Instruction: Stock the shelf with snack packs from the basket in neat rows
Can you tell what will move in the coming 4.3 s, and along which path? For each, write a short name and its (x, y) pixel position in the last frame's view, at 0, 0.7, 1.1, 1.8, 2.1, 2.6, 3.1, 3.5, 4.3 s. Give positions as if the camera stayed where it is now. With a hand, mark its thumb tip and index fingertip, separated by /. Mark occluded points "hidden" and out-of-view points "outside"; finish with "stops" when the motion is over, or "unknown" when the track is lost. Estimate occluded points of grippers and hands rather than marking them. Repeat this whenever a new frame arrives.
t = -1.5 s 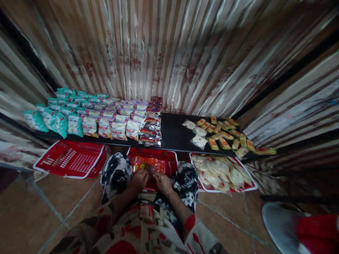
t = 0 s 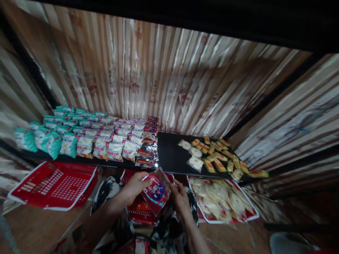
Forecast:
maroon and silver foil snack pack: (157, 190) (163, 160) (155, 139) (150, 129) stops
left hand: (154, 181)/(154, 180) (150, 154)/(156, 158) (152, 165)/(155, 153) (152, 144)/(150, 134) (151, 143)/(149, 134) (151, 149)/(150, 140) (151, 150)/(151, 142) (148, 151)/(148, 142) (148, 151)/(147, 141)
right hand: (171, 183)/(171, 180) (164, 167)/(161, 169) (159, 141)/(159, 144) (155, 127)/(154, 128) (152, 127)/(152, 128) (153, 129)/(151, 130) (153, 129)/(151, 129) (154, 131)/(154, 128) (153, 131)/(157, 123)

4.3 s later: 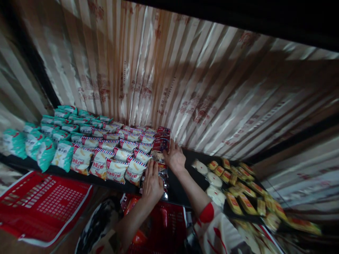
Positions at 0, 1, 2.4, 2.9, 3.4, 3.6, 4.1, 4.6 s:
orange snack stick pack: hidden hidden hidden (150, 221) outside outside outside (191, 214)
left hand: (158, 178)/(158, 163) (157, 196)/(164, 187) unknown
right hand: (166, 151)/(171, 140) (172, 166)/(170, 160) unknown

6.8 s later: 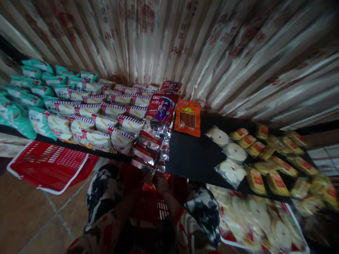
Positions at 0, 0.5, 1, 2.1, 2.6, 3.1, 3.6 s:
orange snack stick pack: hidden hidden (157, 206) (213, 218) (212, 151) (201, 128) (198, 125)

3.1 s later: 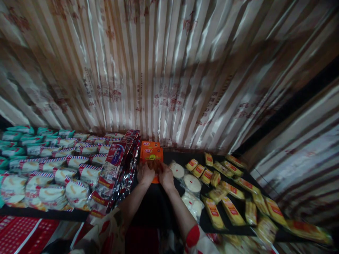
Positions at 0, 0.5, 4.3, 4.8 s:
left hand: (151, 168)/(149, 163) (151, 170)/(146, 163) outside outside/(143, 244)
right hand: (160, 168)/(157, 161) (158, 169)/(156, 163) outside outside/(156, 245)

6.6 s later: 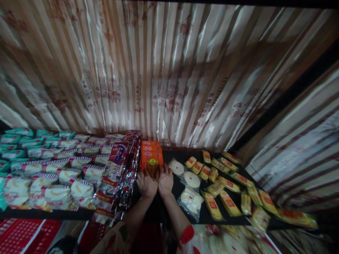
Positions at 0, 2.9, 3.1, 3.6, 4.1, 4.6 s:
orange snack stick pack: (152, 167) (151, 154) stops
orange snack stick pack: hidden outside outside outside (153, 206) (153, 179)
left hand: (150, 178)/(147, 169) outside/(112, 251) outside outside (146, 199)/(145, 190) (144, 182)/(143, 169)
right hand: (159, 171)/(159, 165) outside outside/(123, 251) outside/(154, 243) (164, 208)/(162, 194) (163, 180)/(159, 172)

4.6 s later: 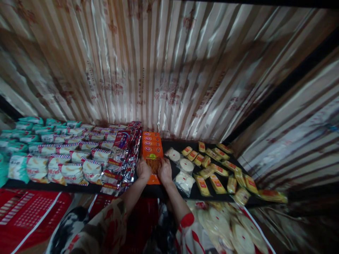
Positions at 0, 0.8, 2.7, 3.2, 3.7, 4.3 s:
orange snack stick pack: hidden hidden hidden hidden (119, 238) outside

